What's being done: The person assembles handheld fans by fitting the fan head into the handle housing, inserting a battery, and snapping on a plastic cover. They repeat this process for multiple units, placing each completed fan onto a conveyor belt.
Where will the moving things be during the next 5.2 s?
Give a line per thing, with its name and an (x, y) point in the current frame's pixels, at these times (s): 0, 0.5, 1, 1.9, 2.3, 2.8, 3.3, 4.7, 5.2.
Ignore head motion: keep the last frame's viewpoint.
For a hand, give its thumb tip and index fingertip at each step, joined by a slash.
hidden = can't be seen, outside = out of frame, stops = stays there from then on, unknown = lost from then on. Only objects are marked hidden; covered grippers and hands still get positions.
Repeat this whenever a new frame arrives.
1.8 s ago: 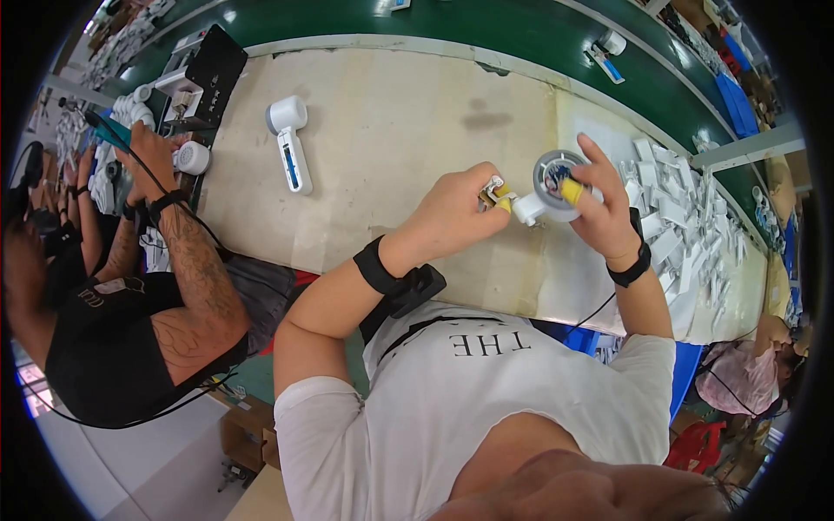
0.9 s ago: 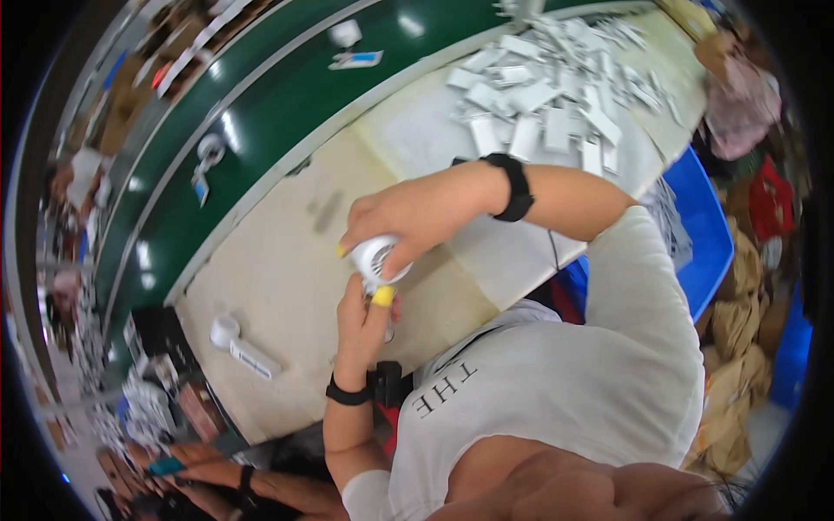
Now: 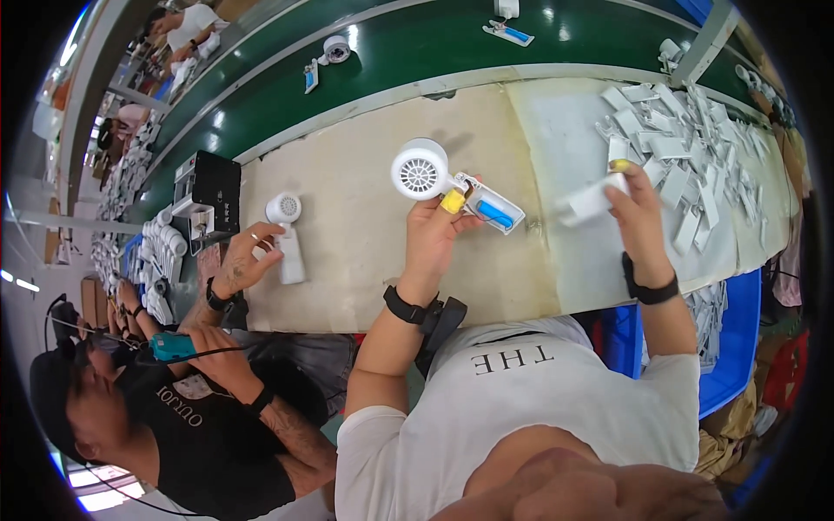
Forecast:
white handheld fan: (446, 186) (436, 190) (421, 195) (425, 206) (409, 205) (418, 204) (421, 216) (329, 224) (311, 213)
white plastic handle cover: (593, 199) (548, 202) (503, 230) (489, 242) (544, 183) (537, 191) (473, 222) (425, 229) (402, 212)
left hand: (453, 196)/(462, 175) (448, 199)/(457, 180) (446, 205)/(451, 184) (452, 210)/(460, 195) (437, 206)/(443, 189) (440, 208)/(442, 188) (442, 223)/(439, 200) (393, 229)/(385, 203) (385, 216)/(375, 195)
right hand: (609, 195)/(609, 166) (555, 222)/(545, 192) (494, 247)/(471, 190) (502, 245)/(466, 208) (533, 182)/(520, 166) (539, 212)/(532, 173) (490, 234)/(465, 192) (436, 247)/(439, 220) (413, 232)/(401, 189)

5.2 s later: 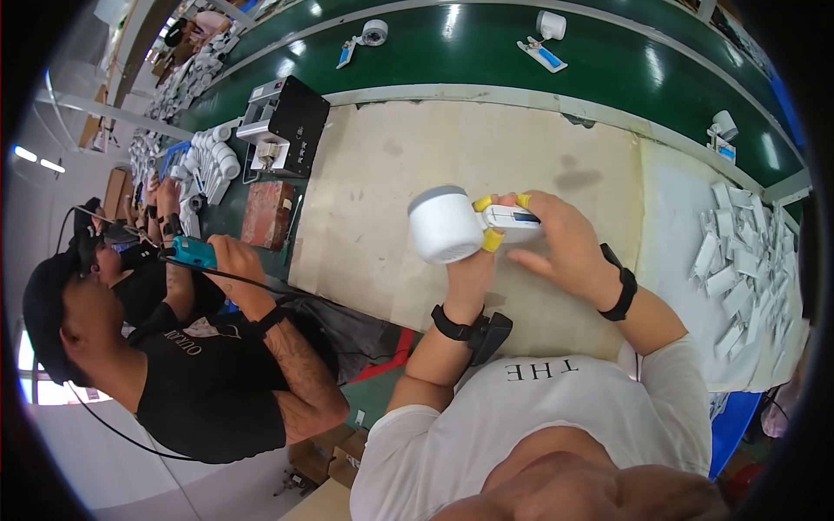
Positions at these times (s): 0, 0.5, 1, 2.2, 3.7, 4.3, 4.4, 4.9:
white handheld fan: (469, 224) (488, 219) (411, 168) (379, 173) (258, 279) stops
white handheld fan: (364, 39) (364, 39) (364, 39) (549, 165) (595, 253) (596, 256) (583, 254) (544, 226)
white plastic handle cover: (516, 231) (492, 220) (470, 210) hidden hidden hidden hidden hidden
left hand: (499, 229)/(493, 202) (510, 224)/(496, 194) (453, 179)/(457, 167) (389, 194)/(377, 188) (561, 268)/(551, 252) (573, 281)/(567, 261) (566, 280)/(564, 270) (543, 240)/(556, 227)
right hand: (517, 253)/(524, 208) (524, 245)/(520, 199) (451, 94)/(443, 82) (571, 167)/(565, 116) (617, 260)/(627, 226) (607, 272)/(595, 214) (599, 272)/(594, 215) (711, 271)/(718, 258)

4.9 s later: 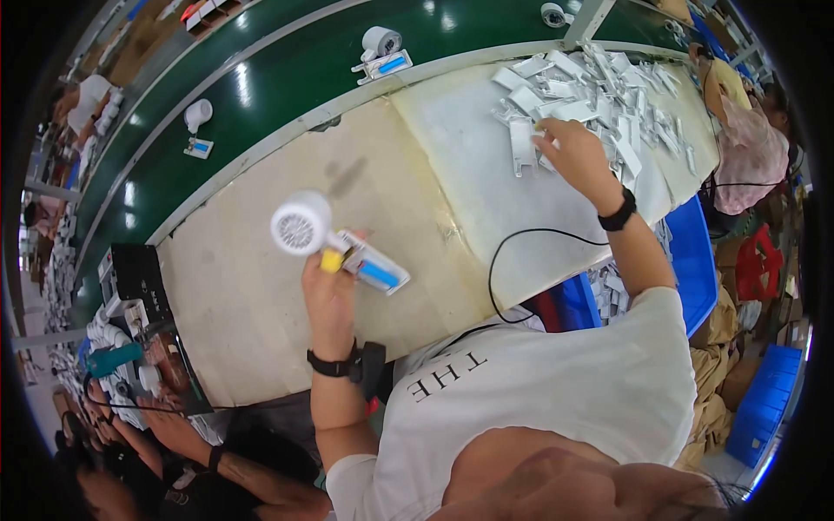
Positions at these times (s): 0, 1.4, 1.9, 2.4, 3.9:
white handheld fan: (328, 240) (301, 264) (300, 275) (290, 290) (208, 294)
white handheld fan: (198, 126) (198, 126) (198, 126) (198, 126) (160, 179)
white plastic handle cover: hidden (423, 143) (356, 246) hidden hidden
left hand: (329, 253)/(338, 233) (317, 260)/(315, 238) (321, 269)/(315, 247) (320, 270)/(305, 251) (157, 197)/(161, 205)
right hand: (536, 147)/(536, 131) (444, 165)/(423, 132) (368, 266)/(328, 234) (350, 275)/(315, 245) (378, 261)/(355, 244)

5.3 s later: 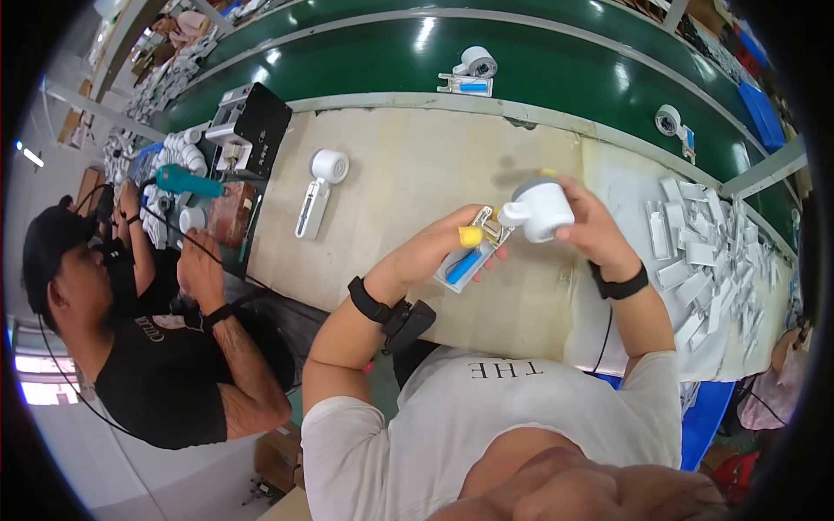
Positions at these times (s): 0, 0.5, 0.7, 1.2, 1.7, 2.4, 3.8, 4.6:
white handheld fan: (511, 224) (528, 240) (524, 241) (517, 249) (474, 232) (471, 222) (465, 228) (464, 234)
white plastic handle cover: hidden hidden hidden hidden hidden (570, 243) (523, 272) (496, 251)
left hand: (477, 227)/(497, 217) (494, 251)/(501, 237) (491, 252)/(490, 236) (497, 275)/(493, 259) (471, 242)/(484, 242) (477, 231)/(489, 218) (477, 238)/(487, 225) (477, 249)/(477, 225)
right hand: (554, 224)/(532, 185) (568, 227)/(571, 222) (563, 237)/(562, 216) (538, 254)/(516, 214) (671, 250)/(666, 225) (590, 275)/(581, 260) (520, 270)/(509, 239) (500, 256)/(492, 208)

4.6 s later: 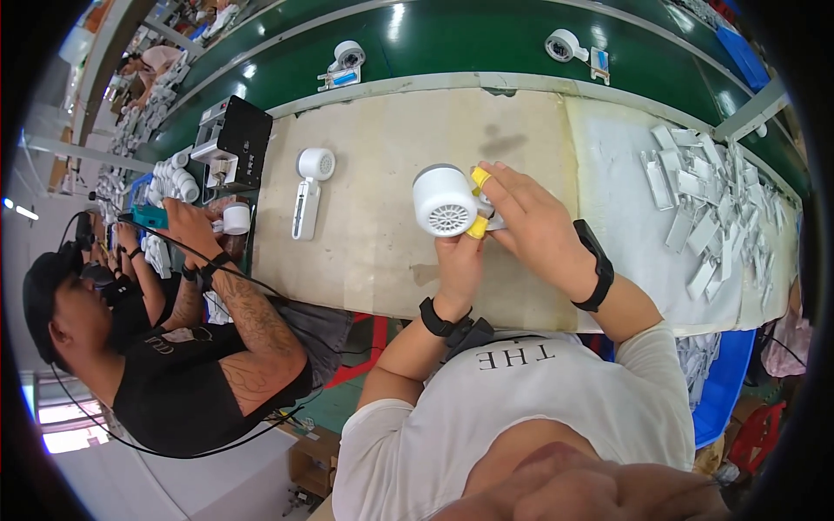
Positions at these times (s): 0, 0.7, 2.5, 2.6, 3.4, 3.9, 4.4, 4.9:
white handheld fan: (460, 206) (434, 207) (343, 204) stops
white handheld fan: (344, 65) (344, 65) (306, 78) (307, 79) (543, 181) (509, 222) (556, 222) (552, 227)
white plastic handle cover: (495, 219) hidden hidden hidden (337, 239) stops
left hand: (476, 220)/(472, 197) (456, 210)/(447, 193) (302, 87)/(297, 85) (307, 84)/(303, 83) (500, 189)/(505, 141) (496, 201)/(516, 187) (523, 224)/(530, 215) (524, 234)/(520, 226)
right hand: (499, 224)/(484, 175) (472, 233)/(463, 181) (499, 256)/(490, 234) (499, 255)/(490, 233) (571, 213)/(559, 146) (566, 231)/(556, 166) (589, 205)/(586, 200) (592, 211)/(576, 204)

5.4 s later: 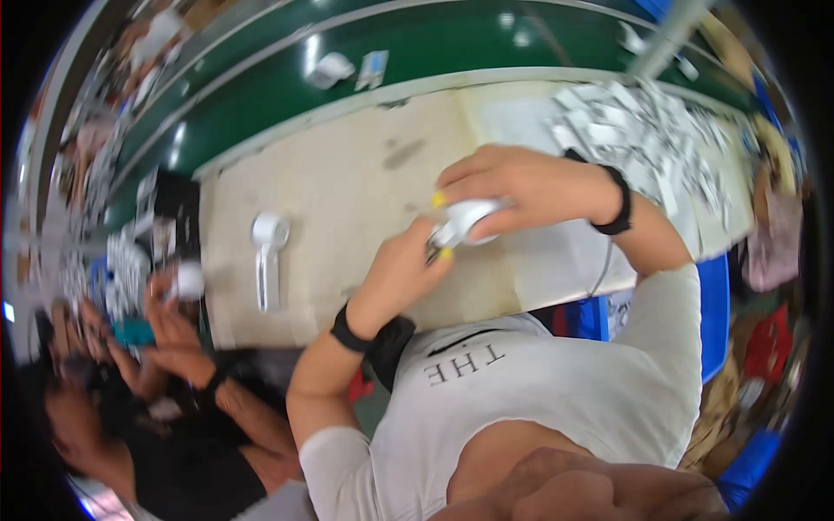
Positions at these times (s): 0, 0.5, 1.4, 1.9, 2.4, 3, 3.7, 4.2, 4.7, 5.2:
white handheld fan: (459, 225) (432, 240) (391, 207) (392, 211) (388, 216) (390, 227) (376, 221) (379, 217) (382, 227) (373, 236)
white plastic handle cover: hidden hidden hidden (553, 190) (465, 249) (449, 256) (446, 246) (445, 218) (415, 225) (426, 243)
left hand: (448, 253)/(436, 229) (435, 251)/(443, 243) (401, 215)/(411, 197) (405, 221)/(412, 202) (403, 222)/(402, 199) (409, 235)/(397, 206) (392, 230)/(389, 205) (395, 225)/(393, 203) (400, 243)/(393, 218) (391, 237)/(381, 213)
right hand: (484, 231)/(450, 195) (535, 194)/(538, 171) (615, 189)/(610, 158) (572, 196)/(562, 168) (467, 258)/(459, 218) (449, 275)/(437, 231) (448, 266)/(422, 219) (445, 244)/(426, 193) (432, 237)/(407, 199) (435, 251)/(434, 221)

